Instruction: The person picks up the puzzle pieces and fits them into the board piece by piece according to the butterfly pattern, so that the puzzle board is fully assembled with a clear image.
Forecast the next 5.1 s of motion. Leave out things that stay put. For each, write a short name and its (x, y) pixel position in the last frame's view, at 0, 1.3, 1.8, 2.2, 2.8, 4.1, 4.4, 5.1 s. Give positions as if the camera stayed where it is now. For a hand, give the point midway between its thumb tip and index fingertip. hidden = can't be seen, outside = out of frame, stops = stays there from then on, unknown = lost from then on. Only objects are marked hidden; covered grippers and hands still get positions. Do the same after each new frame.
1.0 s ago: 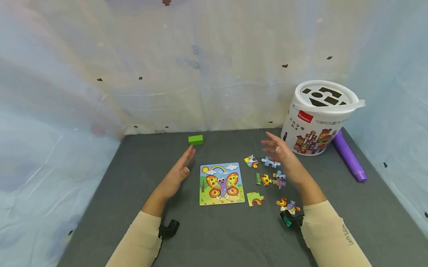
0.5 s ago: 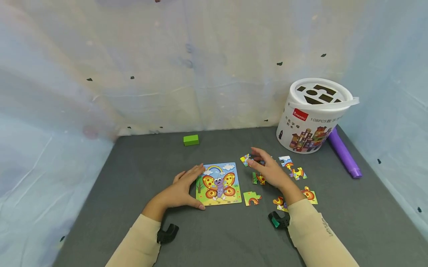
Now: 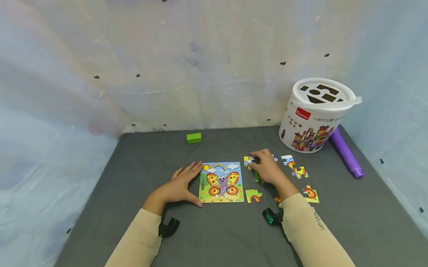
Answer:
sun corner puzzle piece: (249, 160) (219, 171) (214, 172) (211, 170) stops
right hand: (247, 159) (222, 171) (214, 183) (207, 182) (210, 170) (273, 143) (268, 155) (267, 154)

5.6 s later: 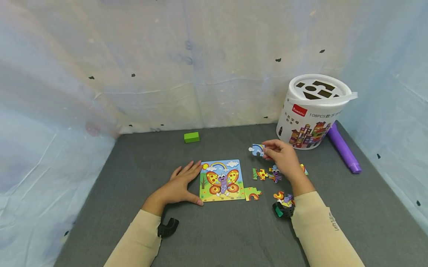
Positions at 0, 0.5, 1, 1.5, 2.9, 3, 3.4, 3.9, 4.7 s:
blue rainbow puzzle piece: (257, 150) (239, 155) (223, 169) (220, 168) stops
right hand: (261, 147) (244, 155) (228, 166) (225, 166) (211, 179) (211, 176) (225, 155) (265, 144) (296, 145)

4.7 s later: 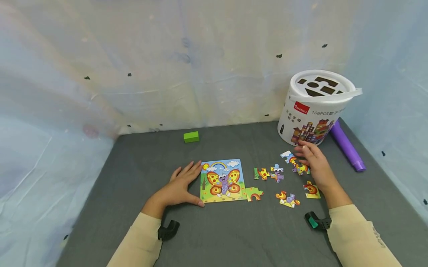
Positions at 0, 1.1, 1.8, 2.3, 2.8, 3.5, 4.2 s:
cloud corner puzzle piece: (288, 156) (287, 159) (281, 156) (267, 161) (242, 173) (233, 165) (233, 165)
right hand: (298, 144) (286, 157) (282, 156) (268, 160) (243, 171) (233, 163) (228, 178)

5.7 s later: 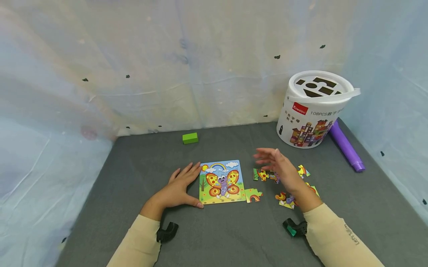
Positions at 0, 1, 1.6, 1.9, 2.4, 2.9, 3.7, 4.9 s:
tree and wing puzzle piece: hidden (260, 177) (252, 169) (240, 177) (224, 183) (214, 180) (210, 180) (208, 181)
right hand: (264, 150) (255, 176) (250, 170) (238, 175) (225, 184) (215, 182) (207, 184) (205, 193)

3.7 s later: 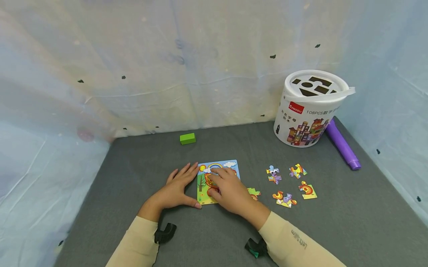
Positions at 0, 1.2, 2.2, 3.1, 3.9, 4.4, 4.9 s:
right hand: (205, 184) (202, 194) (203, 192) (201, 190) (232, 168) (252, 168) (246, 194)

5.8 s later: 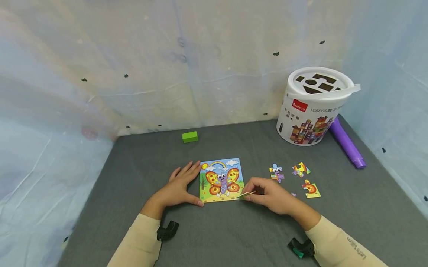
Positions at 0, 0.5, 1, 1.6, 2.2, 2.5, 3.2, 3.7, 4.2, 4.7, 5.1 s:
green corner puzzle piece: (246, 194) (235, 201) (224, 196) (213, 190) (210, 193) stops
right hand: (243, 199) (230, 198) (222, 194) (210, 188) (208, 189) (205, 196) (203, 199) (217, 184) (257, 164) (284, 153) (289, 152)

